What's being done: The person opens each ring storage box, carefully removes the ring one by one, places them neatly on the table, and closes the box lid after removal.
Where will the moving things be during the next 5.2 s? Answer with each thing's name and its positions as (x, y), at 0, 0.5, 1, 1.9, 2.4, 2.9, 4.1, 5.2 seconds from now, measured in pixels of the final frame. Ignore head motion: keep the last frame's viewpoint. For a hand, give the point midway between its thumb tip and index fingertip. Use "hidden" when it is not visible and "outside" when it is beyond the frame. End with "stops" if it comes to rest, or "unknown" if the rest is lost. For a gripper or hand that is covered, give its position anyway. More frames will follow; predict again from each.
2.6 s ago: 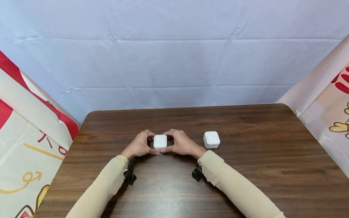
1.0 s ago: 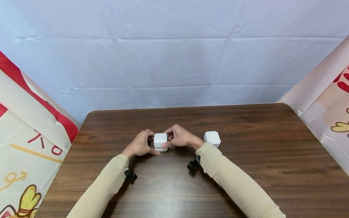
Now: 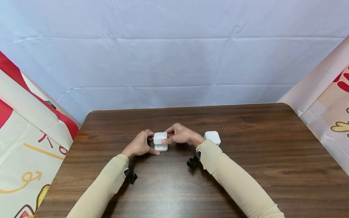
silver ring: hidden (161, 143) (161, 143) (161, 143) (161, 143) (161, 143) (161, 144) (161, 160)
right hand: (166, 140) (167, 136) (166, 134) (173, 136) (171, 144) (168, 144) (167, 144) (167, 160)

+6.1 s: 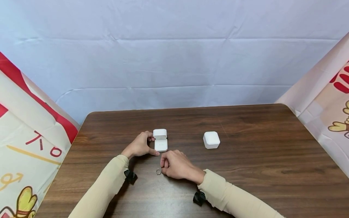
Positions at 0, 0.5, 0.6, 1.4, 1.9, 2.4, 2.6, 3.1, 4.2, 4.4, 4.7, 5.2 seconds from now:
right hand: (166, 169) (167, 168) (167, 166) (169, 146) (171, 139) (171, 131) (170, 130) (168, 131) (167, 135) stops

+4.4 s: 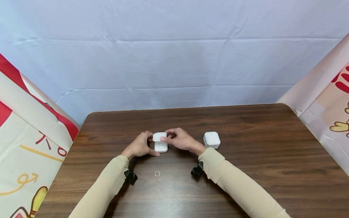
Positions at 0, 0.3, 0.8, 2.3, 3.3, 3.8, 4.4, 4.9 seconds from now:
left hand: (162, 148) (163, 148) (163, 147) (163, 147) (163, 147) (162, 147) (165, 139) (187, 135)
right hand: (167, 136) (167, 137) (167, 138) (167, 139) (167, 144) (171, 140) (205, 133) (223, 140)

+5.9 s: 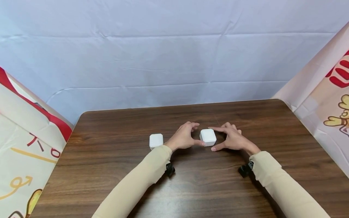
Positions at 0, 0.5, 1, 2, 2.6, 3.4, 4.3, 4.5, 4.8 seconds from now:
left hand: (206, 134) (208, 135) (209, 136) (209, 136) (211, 135) (208, 129) (204, 127) (204, 130) (205, 134)

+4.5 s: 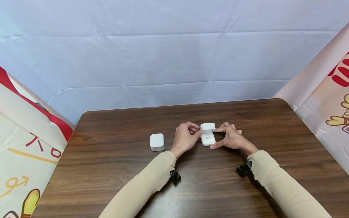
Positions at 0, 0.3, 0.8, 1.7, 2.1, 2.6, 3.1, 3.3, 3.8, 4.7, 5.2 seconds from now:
silver ring: (208, 137) (208, 137) (208, 137) (209, 137) (209, 137) (210, 137) (209, 137) (209, 138) (208, 136) (204, 143) (210, 156)
left hand: (204, 129) (206, 134) (210, 137) (211, 137) (211, 138) (212, 137) (211, 137) (210, 137) (210, 137) (206, 145) (212, 159)

